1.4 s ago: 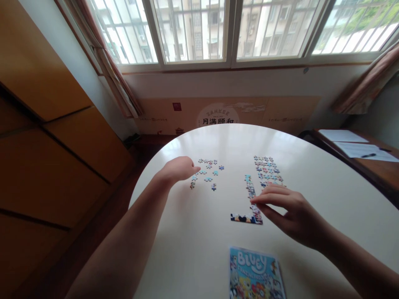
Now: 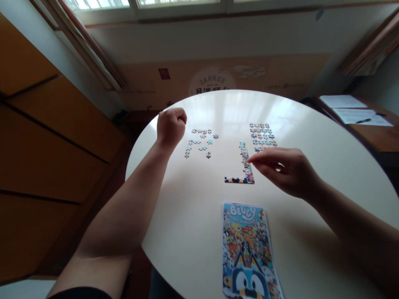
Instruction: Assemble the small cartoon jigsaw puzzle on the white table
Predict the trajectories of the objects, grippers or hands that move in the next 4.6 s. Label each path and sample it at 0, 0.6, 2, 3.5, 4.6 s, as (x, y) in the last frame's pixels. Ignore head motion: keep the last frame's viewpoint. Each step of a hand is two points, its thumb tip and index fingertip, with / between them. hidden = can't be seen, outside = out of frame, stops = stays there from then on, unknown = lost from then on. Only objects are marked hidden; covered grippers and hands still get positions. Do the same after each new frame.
dark blue and white corner puzzle piece: (208, 154) (208, 154) (204, 163) (221, 179) (218, 179)
left hand: (179, 121)/(185, 125) (185, 133)/(193, 134) (201, 166)/(207, 166) (219, 179)/(218, 177) (220, 172)/(211, 173)
right hand: (257, 164)/(250, 165) (256, 167)/(247, 166) (239, 180)/(230, 184) (236, 183)/(228, 187) (254, 249)/(253, 239)

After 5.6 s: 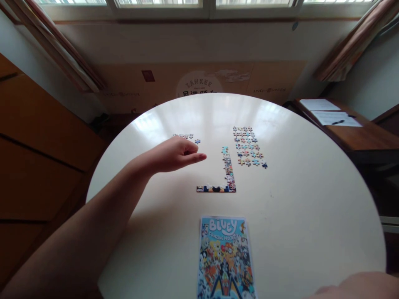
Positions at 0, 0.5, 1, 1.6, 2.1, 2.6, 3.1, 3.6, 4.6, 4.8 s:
dark blue multicolored puzzle piece: (198, 141) (198, 141) (198, 141) (198, 141) (198, 141) (199, 147) (203, 154) (203, 155) (203, 158) (202, 168)
left hand: (205, 159)/(183, 158) (203, 156)/(181, 156) (163, 116)/(152, 130) (164, 139)/(168, 141) (176, 137)/(182, 136) (195, 148)/(198, 147) (199, 157)/(204, 156) (201, 170)/(203, 168) (202, 159)/(210, 155) (201, 169)/(207, 166)

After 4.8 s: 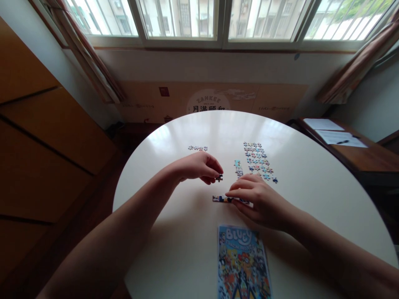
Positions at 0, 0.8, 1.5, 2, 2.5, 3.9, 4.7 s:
dark blue multicolored puzzle piece: (219, 178) (217, 192) stops
left hand: (220, 179)/(224, 176) (216, 192)/(217, 189) (216, 193)/(215, 189) (214, 194)/(210, 189) (212, 193)/(206, 184) (191, 143)/(184, 149) (180, 157)/(183, 156)
right hand: (235, 202)/(225, 200) (232, 207)/(218, 200) (231, 208)/(217, 198) (233, 208)/(219, 197) (245, 192)/(238, 190) (252, 187)/(245, 188) (269, 182)/(247, 190)

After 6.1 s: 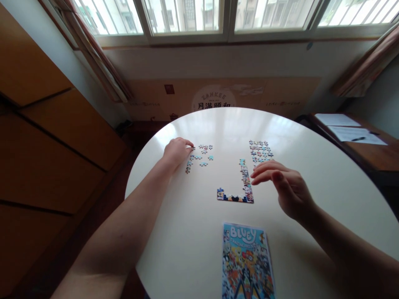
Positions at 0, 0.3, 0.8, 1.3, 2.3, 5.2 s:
left hand: (191, 148)/(193, 148) (190, 149)/(193, 150) (201, 145)/(202, 143) (200, 154)/(208, 155) (206, 159)/(211, 161) (195, 159)/(197, 159)
right hand: (275, 173)/(254, 188) (272, 175)/(255, 187) (270, 174)/(255, 187) (271, 174)/(255, 187) (278, 170)/(261, 185) (282, 184)/(276, 186)

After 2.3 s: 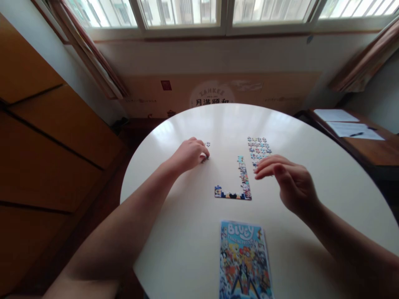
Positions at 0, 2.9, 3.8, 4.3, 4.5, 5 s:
light blue puzzle piece: hidden (195, 157) (231, 158) (234, 158) stops
left hand: (203, 159)/(209, 161) (193, 158)/(194, 159) (228, 157)/(231, 158) (230, 157)/(234, 158) stops
right hand: (276, 170)/(259, 185) (280, 184)/(274, 187) (244, 167)/(241, 159) (242, 169)/(239, 162) stops

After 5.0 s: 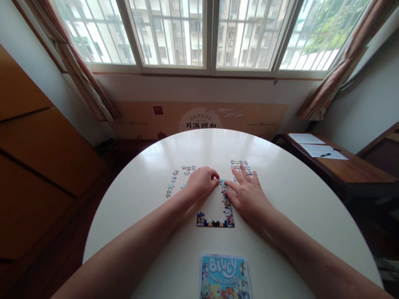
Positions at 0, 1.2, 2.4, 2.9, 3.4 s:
left hand: (219, 180)/(219, 180) (217, 179)/(221, 182) (157, 153)/(161, 153) (157, 155)/(161, 155) (149, 158)/(153, 158)
right hand: (227, 192)/(224, 183) (228, 191)/(224, 184) (229, 188)/(224, 182) (234, 181)/(228, 175) (235, 183)/(227, 178)

